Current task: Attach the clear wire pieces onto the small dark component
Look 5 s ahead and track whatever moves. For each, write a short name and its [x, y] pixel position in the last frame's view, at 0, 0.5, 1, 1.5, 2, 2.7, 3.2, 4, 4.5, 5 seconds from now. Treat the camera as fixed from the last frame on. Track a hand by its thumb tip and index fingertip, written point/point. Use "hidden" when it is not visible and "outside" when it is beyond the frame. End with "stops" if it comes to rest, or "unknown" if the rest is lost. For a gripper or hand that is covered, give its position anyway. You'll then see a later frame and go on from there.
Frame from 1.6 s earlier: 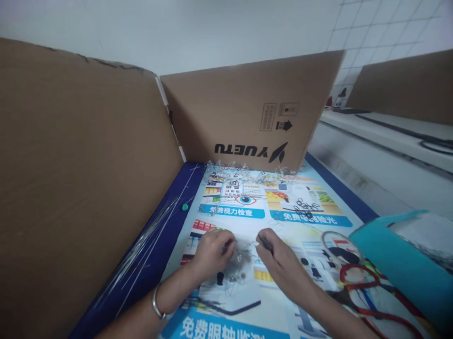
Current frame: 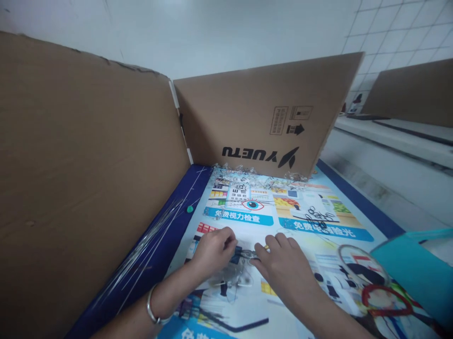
black pliers with yellow handles: [253, 254] [256, 249] [255, 249] [254, 249] [254, 251] [255, 252] [257, 253] [256, 255] [256, 254] [259, 246]
left hand: [233, 241]/[234, 245] [236, 241]/[237, 245] [235, 242]/[236, 247] [233, 241]/[235, 247] [234, 243]/[237, 248] [234, 247]/[237, 251] [236, 248]/[239, 254] [236, 250]/[240, 255] [236, 248]/[239, 253] [228, 238]/[231, 239]

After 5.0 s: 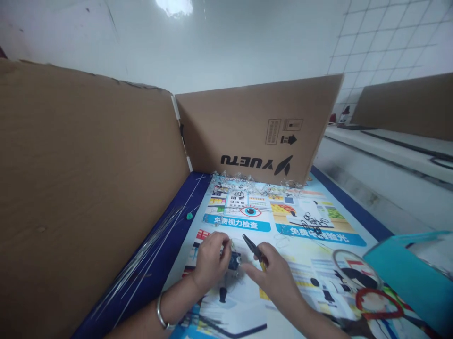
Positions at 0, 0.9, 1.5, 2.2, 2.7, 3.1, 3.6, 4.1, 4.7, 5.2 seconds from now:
black pliers with yellow handles: [256, 251] [264, 244] [264, 244] [259, 248] [258, 249] [256, 249] [254, 251] stops
clear beaded wire piece: [237, 266] [250, 265] [251, 266] [250, 273] [248, 276] [248, 277] [246, 273] [245, 266] [246, 267] [250, 267]
left hand: [227, 244]/[230, 245] [234, 249]/[235, 252] [238, 248]/[240, 247] [240, 257]/[244, 261] [240, 261]/[245, 265] [238, 256]/[244, 261] [237, 250]/[240, 253] [231, 245]/[236, 248] [232, 248]/[237, 252] [230, 252]/[237, 256]
right hand: [247, 262]/[258, 263] [256, 250]/[257, 253] [256, 250]/[255, 252] [252, 253]/[253, 259] [251, 254]/[251, 259] [251, 256]/[251, 261] [252, 256]/[251, 254] [258, 255]/[260, 252] [266, 252]/[260, 249] [266, 253]/[261, 251]

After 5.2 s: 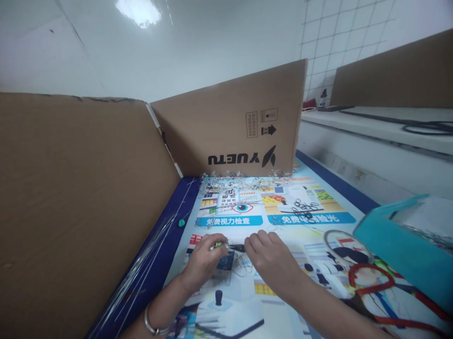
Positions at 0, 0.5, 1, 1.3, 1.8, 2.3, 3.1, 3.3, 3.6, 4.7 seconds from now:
black pliers with yellow handles: [243, 249] [242, 249] [243, 251] [243, 254] [245, 254] [244, 253] [262, 246] [269, 255] [265, 254] [264, 252]
left hand: [220, 252]/[228, 254] [221, 249]/[227, 251] [221, 248]/[226, 251] [222, 250]/[227, 253] [223, 250]/[227, 255] [223, 250]/[227, 253] [218, 242]/[220, 245] [217, 240]/[218, 243] [215, 237]/[215, 241] [211, 234]/[210, 241]
right hand: [254, 246]/[250, 246] [254, 247]/[251, 246] [253, 247]/[252, 250] [251, 252]/[253, 254] [249, 258]/[252, 255] [250, 255]/[252, 255] [265, 248]/[271, 249] [274, 258]/[279, 257] [268, 260]/[276, 257] [262, 255]/[270, 257]

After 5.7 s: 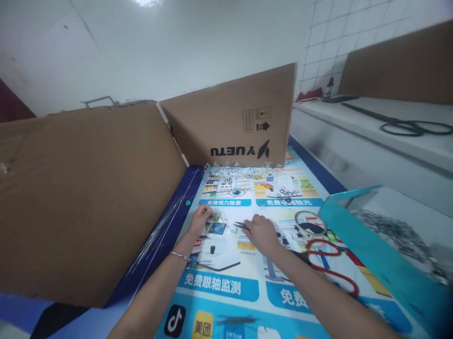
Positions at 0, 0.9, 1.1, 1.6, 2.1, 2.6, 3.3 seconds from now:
black pliers with yellow handles: [244, 226] [247, 229] [246, 228] [248, 228] [246, 222] [250, 228] [259, 234]
right hand: [244, 230]/[248, 227] [248, 231]/[254, 231] [245, 232]/[251, 231] [248, 230]/[253, 231] [247, 222]/[251, 223] [252, 231]/[256, 232] [261, 236]/[266, 235]

